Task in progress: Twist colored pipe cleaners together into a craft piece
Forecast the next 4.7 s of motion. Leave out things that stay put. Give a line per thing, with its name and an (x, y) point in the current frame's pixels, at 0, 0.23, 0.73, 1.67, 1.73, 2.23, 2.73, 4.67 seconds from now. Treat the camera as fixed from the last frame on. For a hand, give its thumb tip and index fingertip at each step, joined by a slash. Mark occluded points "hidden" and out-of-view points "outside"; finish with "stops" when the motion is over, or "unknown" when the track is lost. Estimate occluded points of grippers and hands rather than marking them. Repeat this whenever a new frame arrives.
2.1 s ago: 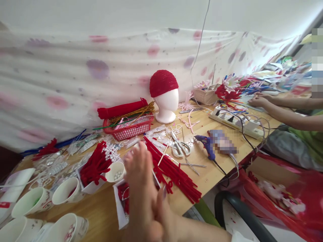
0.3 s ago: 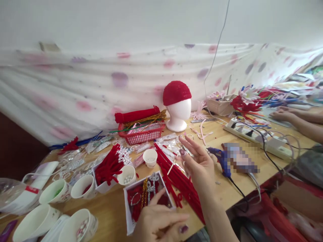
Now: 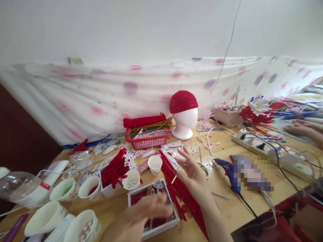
white box of craft pieces: (151, 207) (151, 207) (151, 207) (153, 217) (152, 218) (139, 220) (140, 222) (140, 222)
paper cup of pink beads: (82, 229) (82, 229) (82, 229) (82, 229) (82, 229) (83, 231) (79, 214) (55, 212)
right hand: (176, 168)/(178, 152) (179, 167)/(180, 156) (185, 176)/(184, 168) (168, 212)/(176, 225) (168, 215)/(175, 228) (156, 219)/(165, 231) (154, 188)/(155, 183) (126, 198)/(126, 196)

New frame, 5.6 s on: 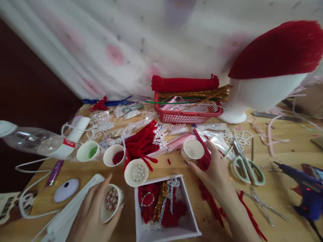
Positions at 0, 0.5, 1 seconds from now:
paper cup of small white beads: (193, 150) (190, 166) (136, 172)
left hand: (117, 197)/(112, 174) (127, 191)/(117, 170) (139, 190)/(122, 160)
right hand: (191, 157)/(205, 138) (178, 178)/(186, 145) (145, 181)/(141, 159)

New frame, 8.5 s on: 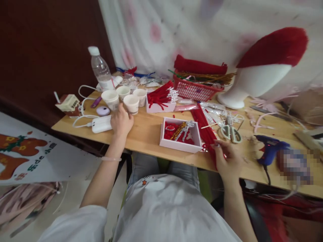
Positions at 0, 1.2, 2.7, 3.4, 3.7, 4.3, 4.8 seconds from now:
white box of craft pieces: (181, 135) (181, 135) (175, 134) (171, 134) (169, 134) (160, 126) (160, 122)
curled red pipe cleaner piece: (206, 138) (206, 138) (206, 138) (206, 138) (206, 138) (200, 136) (199, 132)
right hand: (217, 146)/(213, 142) (223, 150)/(218, 144) (250, 144)/(248, 142) unknown

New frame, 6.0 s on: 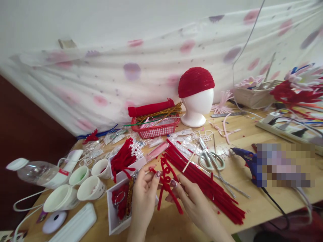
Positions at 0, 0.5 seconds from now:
curled red pipe cleaner piece: (166, 182) (177, 184)
left hand: (159, 172)/(155, 167) (167, 175)/(166, 176)

